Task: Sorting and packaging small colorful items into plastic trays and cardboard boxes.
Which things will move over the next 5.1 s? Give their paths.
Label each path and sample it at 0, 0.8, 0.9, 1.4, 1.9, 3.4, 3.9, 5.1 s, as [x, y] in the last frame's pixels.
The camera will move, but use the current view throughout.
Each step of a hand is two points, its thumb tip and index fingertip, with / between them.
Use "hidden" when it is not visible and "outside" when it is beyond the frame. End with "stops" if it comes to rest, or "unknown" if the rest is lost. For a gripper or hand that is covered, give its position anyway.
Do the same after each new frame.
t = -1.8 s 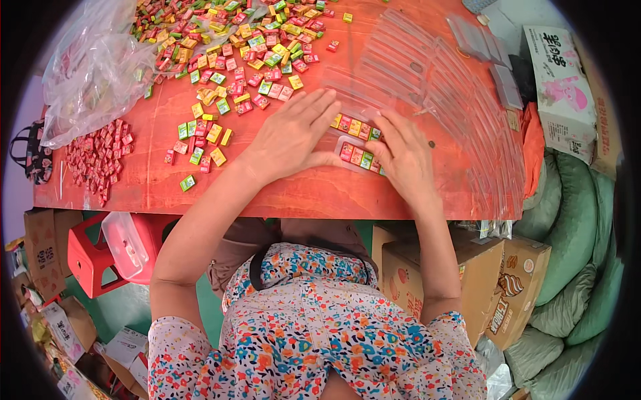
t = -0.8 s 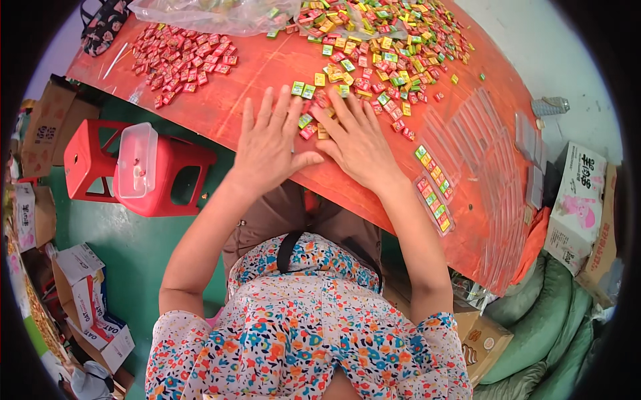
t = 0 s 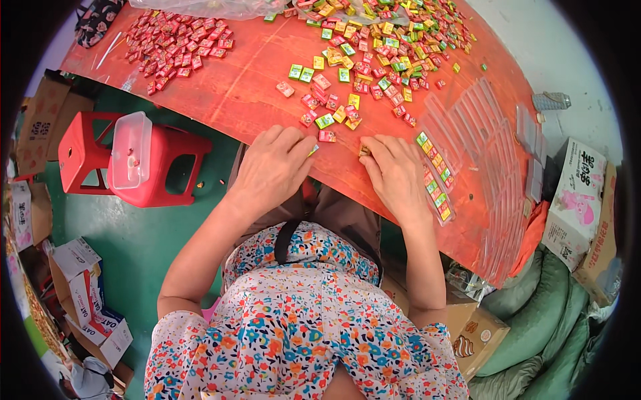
yellow mini box: [365, 151] [339, 142] [348, 141] [360, 148] [367, 150] [366, 159] [365, 156] [370, 156]
green mini box: [324, 121] [331, 123] [333, 127] [344, 139] [357, 153] stops
green mini box: [314, 149] hidden hidden hidden [336, 134] [335, 129] [340, 119] [337, 147]
left hand: [306, 159]/[313, 139] [318, 124]/[327, 110] [322, 134]/[326, 120] [340, 159]/[339, 140] [335, 138]/[339, 112] [322, 154]/[330, 138] [323, 127]/[334, 111] [290, 130]/[300, 107]
right hand: [362, 159]/[366, 139] [334, 150]/[347, 136] [343, 148]/[353, 135] [362, 153]/[368, 142] [367, 155]/[374, 142] [368, 167]/[372, 153] [366, 165]/[371, 149] [386, 163]/[392, 145]

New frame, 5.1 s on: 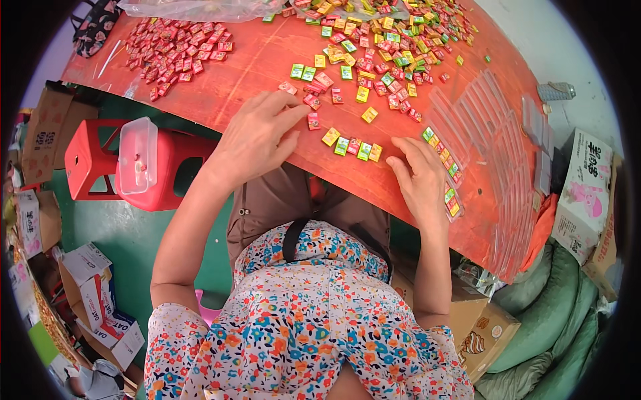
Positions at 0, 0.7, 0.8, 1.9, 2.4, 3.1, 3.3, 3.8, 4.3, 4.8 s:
clear plastic tray of colorful mini boxes: [451, 198] [451, 198] [451, 198] [451, 198] [451, 198] [451, 198] [451, 198] [460, 177] [449, 204] [457, 212]
clear plastic tray of colorful mini boxes: [443, 154] [443, 154] [443, 154] [443, 154] [443, 154] [443, 154] [443, 154] [435, 144] [442, 178] [463, 193]
clear plastic tray of colorful mini boxes: hidden hidden hidden [447, 135] [447, 135] [447, 135] [447, 136] [443, 128] [446, 157] [462, 167]
yellow mini box: [375, 153] [375, 153] [375, 153] [375, 153] [391, 160] [458, 147] [457, 147] hidden hidden hidden
red mini box: [354, 146] [354, 146] [354, 146] [354, 146] [376, 153] [454, 134] [454, 134] hidden hidden hidden
green mini box: [364, 151] [364, 151] [364, 151] [364, 151] [383, 157] [455, 141] [455, 141] hidden hidden hidden
green mini box: [342, 146] [342, 146] [342, 146] [344, 145] [363, 149] [445, 126] [444, 126] [442, 127] hidden hidden
yellow mini box: [330, 137] [330, 137] [330, 137] [335, 146] [353, 148] [439, 119] [438, 118] hidden hidden hidden
red mini box: [314, 121] [316, 135] [317, 136] hidden hidden hidden hidden hidden hidden hidden
yellow mini box: [370, 115] [370, 115] [370, 115] [394, 155] [400, 165] [455, 156] [464, 154] hidden hidden hidden
left hand: [292, 130]/[301, 107] [312, 145]/[319, 122] [314, 146]/[321, 122] [344, 159]/[337, 137] [355, 160]/[354, 141] [435, 131]/[442, 118] [432, 127]/[442, 111] [418, 161]/[436, 112] [432, 206]/[437, 146] [344, 113]/[332, 61]
right hand: [392, 159]/[397, 140] [415, 156]/[413, 137] [415, 154]/[412, 136] [392, 162]/[394, 140] [384, 169]/[391, 152] [450, 152]/[458, 141] [450, 155]/[458, 144] [423, 155]/[445, 131] [435, 187]/[451, 155] [370, 110]/[382, 78]

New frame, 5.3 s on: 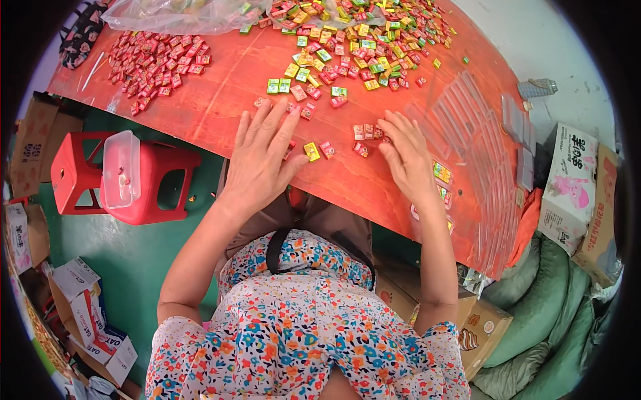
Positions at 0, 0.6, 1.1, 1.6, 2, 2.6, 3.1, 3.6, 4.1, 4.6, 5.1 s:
yellow mini box: [311, 151] hidden hidden hidden hidden hidden [256, 122] [256, 122] [272, 120] stops
pink mini box: [359, 132] [355, 133] [336, 139] [336, 139] [336, 139] [336, 139] [333, 135] [337, 138] stops
green mini box: [339, 91] [339, 91] [339, 91] [339, 91] [339, 91] [339, 91] [339, 91] [339, 91] [360, 111] [377, 129] [372, 139]
left hand: [303, 160]/[297, 112] [324, 161]/[324, 135] [316, 154]/[316, 136] [340, 147]/[337, 134] [342, 142]/[337, 128] [301, 133]/[298, 113] [351, 173]/[345, 159] [291, 146]/[290, 139] [258, 124]/[255, 112] [276, 117]/[272, 107] [269, 122]/[277, 106]
right hand: [374, 148]/[376, 121] [368, 139]/[364, 123] [376, 144]/[377, 122] [359, 142]/[357, 125] [366, 142]/[366, 124] [391, 141]/[394, 124] [374, 143]/[376, 126] [352, 117]/[351, 101] [337, 92]/[342, 84] [378, 124]/[380, 118] [377, 142]/[372, 125]

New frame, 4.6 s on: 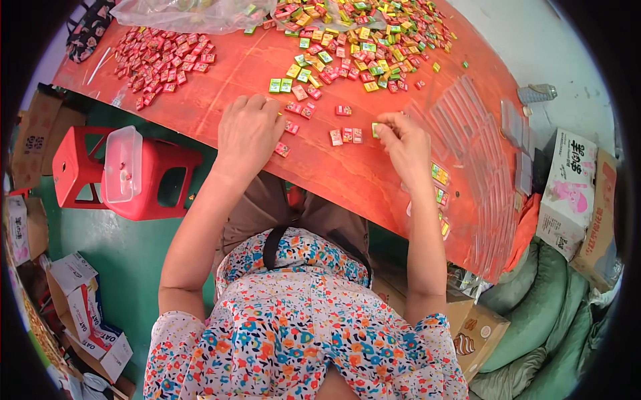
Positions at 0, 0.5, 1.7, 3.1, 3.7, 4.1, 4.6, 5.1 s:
yellow mini box: [276, 119] [277, 120] [329, 140] stops
green mini box: hidden [279, 85] [279, 83] [317, 136] stops
yellow mini box: hidden hidden hidden [372, 87] [384, 102] [376, 137] [375, 139] [380, 128]
left hand: [279, 115]/[275, 106] [271, 120]/[280, 105] [276, 91]/[275, 75] [322, 151]/[325, 134] [327, 150]/[325, 127] [333, 150]/[333, 124] [323, 150]/[324, 119] [323, 153]/[323, 123]
right hand: [378, 125]/[380, 120] [376, 142]/[372, 126] [296, 84]/[292, 72] [390, 110]/[391, 97] [378, 106]/[377, 92] [370, 149]/[371, 126] [363, 148]/[365, 126] [377, 140]/[374, 119]

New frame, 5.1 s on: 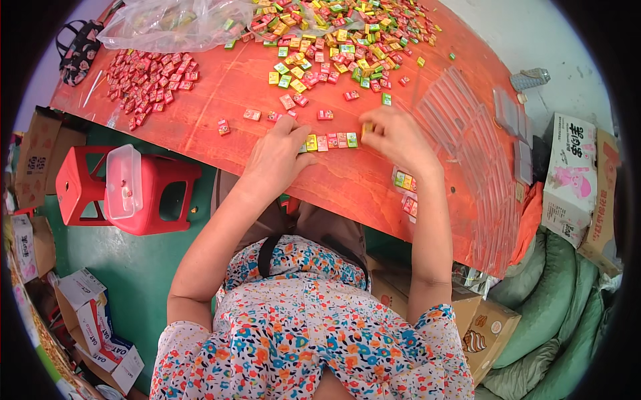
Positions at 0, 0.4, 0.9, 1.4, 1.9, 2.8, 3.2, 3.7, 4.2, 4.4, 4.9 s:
clear plastic tray of colorful mini boxes: [412, 208] [412, 208] [412, 208] [412, 208] [412, 208] [412, 208] [412, 208] [416, 216] [413, 194] [409, 194] [420, 173]
clear plastic tray of colorful mini boxes: [407, 182] [407, 182] [407, 182] [407, 182] [407, 182] [407, 182] [407, 182] [407, 182] [407, 182] [416, 202] [426, 181]
clear plastic tray of colorful mini boxes: [435, 171] [435, 171] [435, 171] [435, 171] [435, 171] [435, 171] [435, 171] [435, 171] [435, 171] [435, 171] [433, 188]
clear plastic tray of colorful mini boxes: hidden hidden [419, 132] [419, 132] [419, 132] [412, 126] [406, 141] [410, 148] stops
yellow mini box: [311, 142] [311, 142] [313, 141] [351, 148] [408, 114] [401, 128] [397, 135] [396, 140] [396, 140] [396, 140] hidden
pink mini box: [322, 143] [322, 143] [324, 142] [359, 149] [412, 120] [406, 133] [404, 139] stops
red mini box: [333, 140] [333, 140] [334, 139] [369, 149] [418, 125] [413, 138] [411, 144] stops
pink mini box: [343, 140] [343, 140] [343, 138] [375, 151] [420, 131] hidden hidden [417, 152] stops
green mini box: [352, 140] [352, 140] [353, 138] [384, 154] [426, 136] hidden hidden [425, 156] stops
green mini box: [302, 147] [306, 147] [305, 147] [341, 151] hidden hidden [388, 130] [386, 136] [386, 136] [386, 136] hidden
red mini box: [352, 95] [358, 102] [362, 136] hidden hidden hidden hidden [428, 158] stops
left hand: [310, 159]/[307, 129] [312, 157]/[308, 129] [313, 155]/[312, 126] [350, 156]/[352, 140] [401, 118]/[408, 107] [392, 164]/[406, 112] [367, 152]/[379, 99] [389, 213]/[383, 201] [389, 188]/[381, 181] [389, 184]/[380, 173] [402, 167]/[390, 155]
right hand: [364, 141]/[360, 120] [363, 107]/[358, 92] [364, 145]/[368, 124] [379, 160]/[385, 143] [423, 140]/[430, 130] [401, 157]/[416, 128] [406, 175]/[413, 142] [438, 221]/[447, 215] [436, 201]/[442, 194] [430, 202]/[436, 193] [441, 183]/[448, 175]

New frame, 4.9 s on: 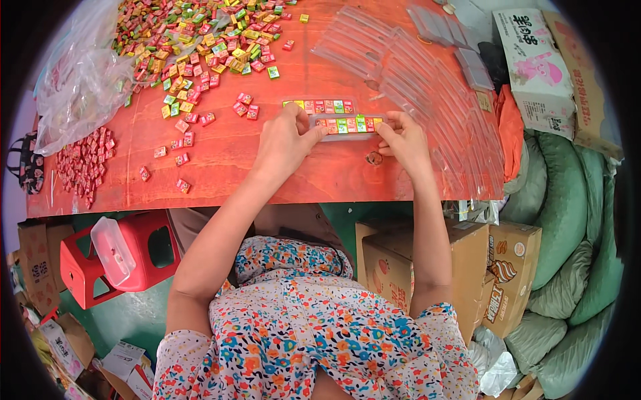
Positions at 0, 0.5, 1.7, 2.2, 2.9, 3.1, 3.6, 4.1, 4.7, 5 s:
clear plastic tray of colorful mini boxes: [348, 126] [333, 108] [436, 241] [445, 320] [438, 311] hidden hidden hidden hidden hidden
clear plastic tray of colorful mini boxes: [348, 132] [335, 113] [471, 287] [447, 322] hidden hidden hidden hidden hidden hidden
clear plastic tray of colorful mini boxes: [348, 137] [334, 118] [466, 285] [445, 323] hidden hidden hidden hidden hidden hidden
clear plastic tray of colorful mini boxes: [319, 106] [331, 122] [428, 248] [439, 321] hidden hidden hidden hidden hidden hidden
left hand: [321, 129]/[304, 123] [300, 107]/[283, 104] [382, 194]/[392, 162] [354, 184]/[393, 160] [356, 193]/[394, 160] [358, 197]/[397, 164] [368, 216]/[398, 173] [388, 223]/[404, 180] [341, 240]/[352, 206] [319, 244]/[323, 212]
right hand: [378, 125]/[387, 114] [362, 107]/[369, 97] [444, 256]/[443, 242] [445, 327]/[444, 326] [439, 318]/[436, 320] [443, 315]/[442, 321] [473, 219]/[481, 210] [409, 124]/[417, 99] unknown

